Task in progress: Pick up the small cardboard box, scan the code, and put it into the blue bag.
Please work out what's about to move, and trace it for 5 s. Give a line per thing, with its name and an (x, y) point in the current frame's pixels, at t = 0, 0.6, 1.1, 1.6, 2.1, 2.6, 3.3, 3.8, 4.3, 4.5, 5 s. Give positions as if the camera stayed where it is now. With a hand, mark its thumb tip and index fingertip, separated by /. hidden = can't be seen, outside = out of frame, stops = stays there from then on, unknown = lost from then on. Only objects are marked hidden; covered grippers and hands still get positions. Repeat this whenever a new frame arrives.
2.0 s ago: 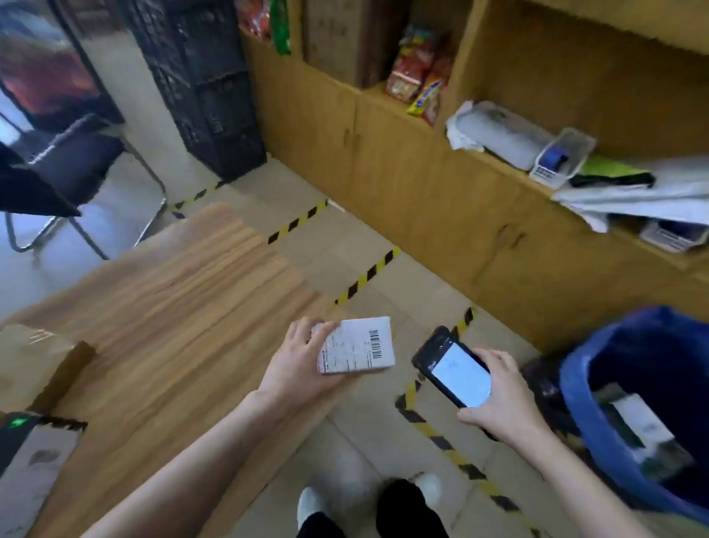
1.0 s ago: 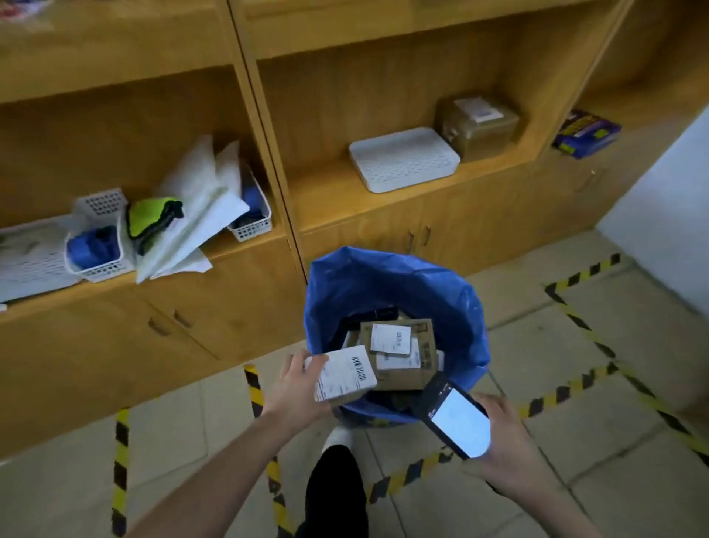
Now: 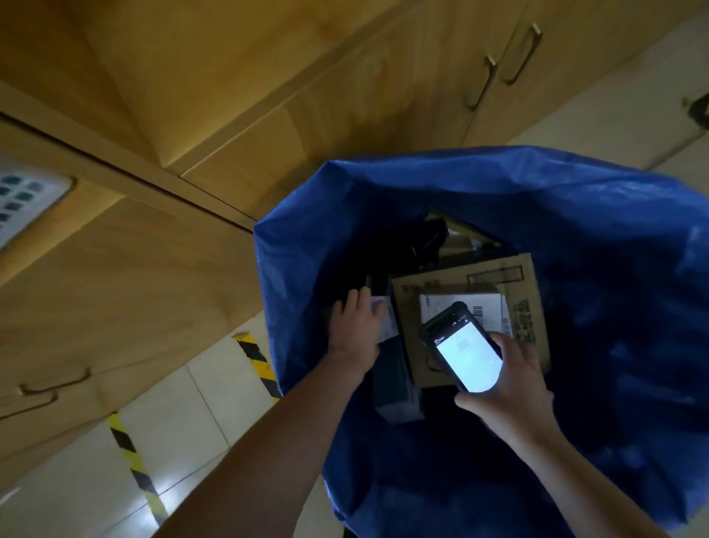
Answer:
handheld barcode scanner: (463, 349) (491, 370) outside hidden hidden hidden hidden hidden hidden hidden hidden
small cardboard box with white label: (374, 318) (389, 312) (492, 510) hidden hidden hidden hidden hidden hidden hidden hidden
left hand: (374, 343)/(377, 301) (384, 342)/(391, 307) outside/(664, 514) unknown
right hand: (458, 396)/(485, 331) (481, 421)/(516, 352) outside unknown

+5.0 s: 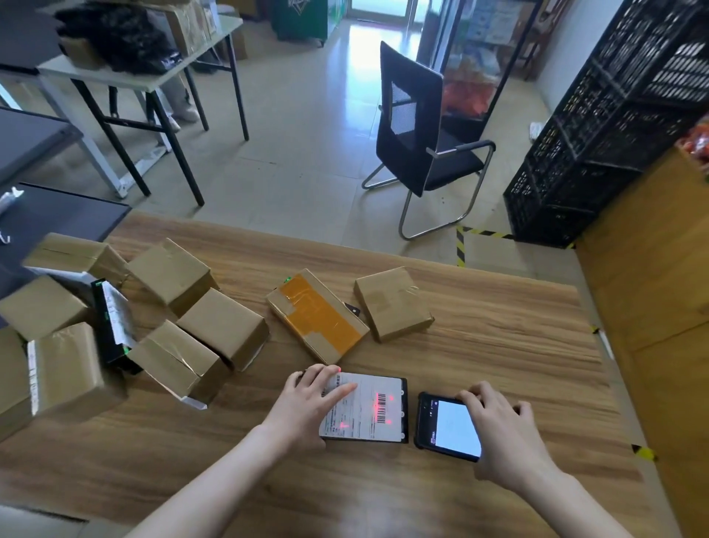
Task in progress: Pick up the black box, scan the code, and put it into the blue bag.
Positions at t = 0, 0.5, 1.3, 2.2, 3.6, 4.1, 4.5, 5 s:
handheld barcode scanner: (451, 427) (498, 462) outside hidden outside hidden hidden outside
black box with white label: (361, 408) (384, 418) outside outside outside outside hidden hidden
left hand: (325, 435)/(352, 377) (351, 442)/(380, 387) outside outside outside unknown
right hand: (483, 454)/(458, 388) (530, 492)/(509, 420) outside unknown

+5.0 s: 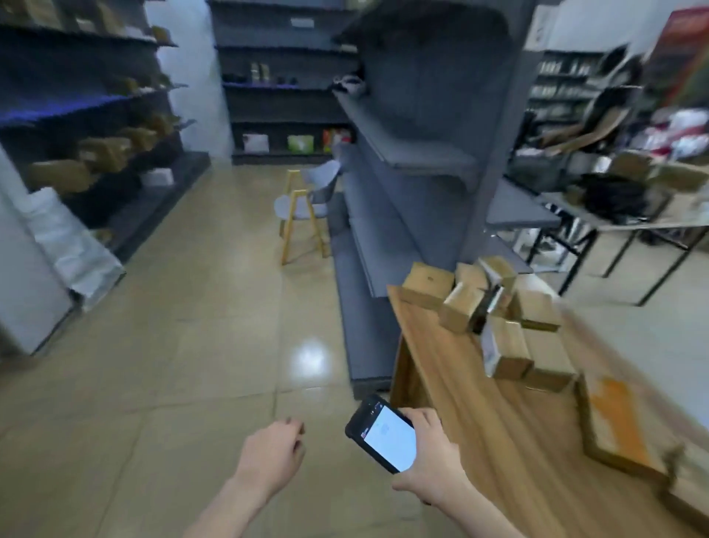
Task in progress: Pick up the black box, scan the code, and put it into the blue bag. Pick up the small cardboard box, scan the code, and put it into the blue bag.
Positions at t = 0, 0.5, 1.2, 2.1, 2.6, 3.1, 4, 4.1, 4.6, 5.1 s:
handheld barcode scanner: (384, 435) (543, 425) (593, 433) (568, 400) (580, 401) (583, 409) outside outside hidden hidden
small taped cardboard box with white label: (505, 347) (505, 347) (508, 351) (510, 364) (511, 358) (514, 359) outside outside hidden hidden
left hand: (301, 437)/(304, 425) (451, 381)/(457, 371) (491, 340)/(526, 329) (508, 368)/(517, 347) (487, 357)/(518, 337) (490, 358)/(522, 339) outside outside unknown
right hand: (387, 482)/(396, 411) (529, 442)/(570, 412) (577, 443)/(621, 429) (555, 414)/(592, 394) (584, 420)/(599, 379) (592, 429)/(609, 389) outside outside unknown

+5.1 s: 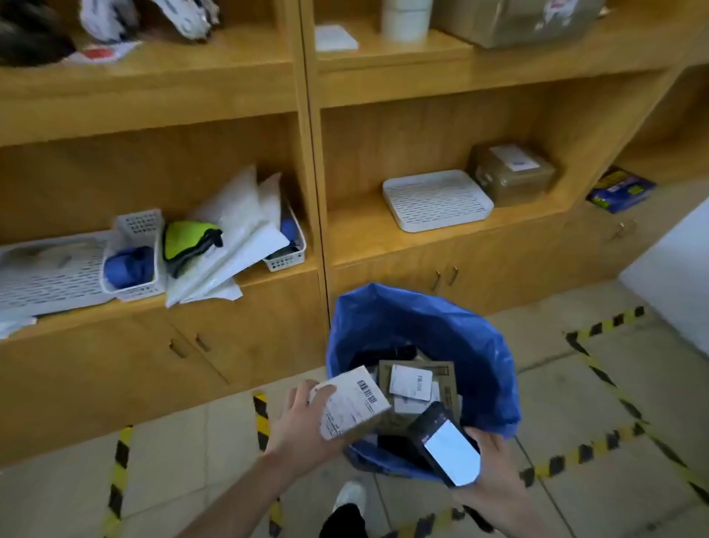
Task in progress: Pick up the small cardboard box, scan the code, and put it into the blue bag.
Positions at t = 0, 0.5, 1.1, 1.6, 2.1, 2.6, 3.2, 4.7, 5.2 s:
handheld barcode scanner: (445, 446) (448, 391) (421, 401) (414, 399) (439, 396) (609, 530) hidden hidden hidden
small taped cardboard box with white label: (350, 405) (374, 374) (354, 392) (355, 406) (364, 402) stops
left hand: (356, 434)/(333, 384) (390, 374)/(371, 348) (380, 393)/(359, 374) (383, 404)/(362, 376) (388, 387)/(382, 380) (512, 444)/(508, 442) unknown
right hand: (445, 484)/(448, 438) (444, 413)/(457, 385) (415, 418)/(429, 399) (406, 416)/(423, 396) (423, 414)/(451, 397) outside unknown

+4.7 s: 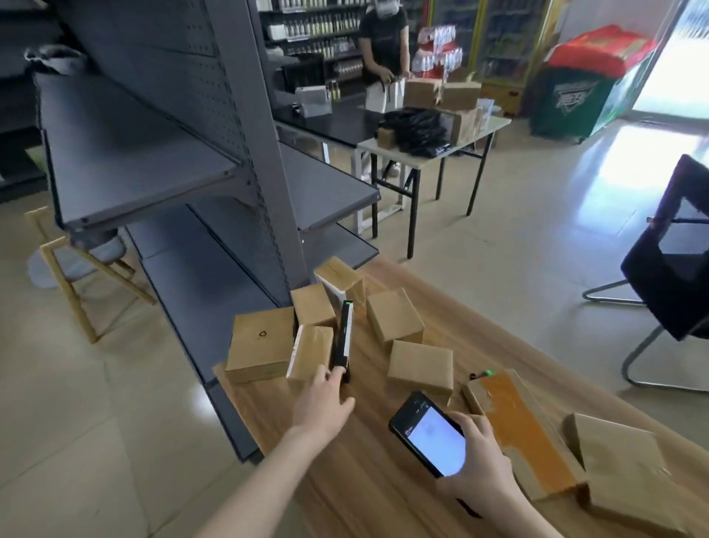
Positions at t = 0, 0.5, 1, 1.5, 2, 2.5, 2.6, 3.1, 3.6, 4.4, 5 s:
handheld barcode scanner: (430, 436) (426, 398) (445, 460) outside outside (446, 520) (450, 524) outside hidden hidden hidden
slim black box with white label: (345, 337) (347, 317) (363, 417) (378, 497) (387, 488) (387, 470) (391, 472) outside hidden hidden hidden
left hand: (354, 391)/(344, 364) (348, 352)/(359, 327) (355, 430)/(361, 407) (388, 530)/(369, 486) (340, 499)/(369, 440) (355, 471)/(386, 423) (359, 471)/(391, 424) outside/(480, 510) outside unknown
right hand: (428, 473)/(449, 402) (415, 422)/(446, 376) (439, 498)/(468, 434) outside outside/(480, 508) outside/(470, 480) outside/(477, 485) outside unknown

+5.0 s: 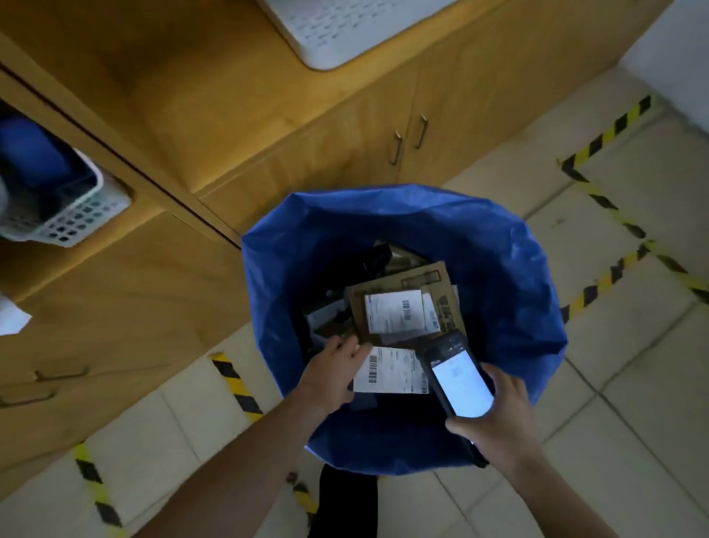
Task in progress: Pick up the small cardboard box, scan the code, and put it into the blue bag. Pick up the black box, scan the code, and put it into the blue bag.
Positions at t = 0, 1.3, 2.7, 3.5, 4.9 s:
handheld barcode scanner: (458, 378) (540, 433) hidden hidden hidden
slim black box with white label: (389, 371) (437, 375) hidden hidden hidden
left hand: (348, 391)/(366, 341) (414, 393)/(414, 368) unknown
right hand: (449, 421)/(478, 364) (522, 481)/(566, 419) unknown

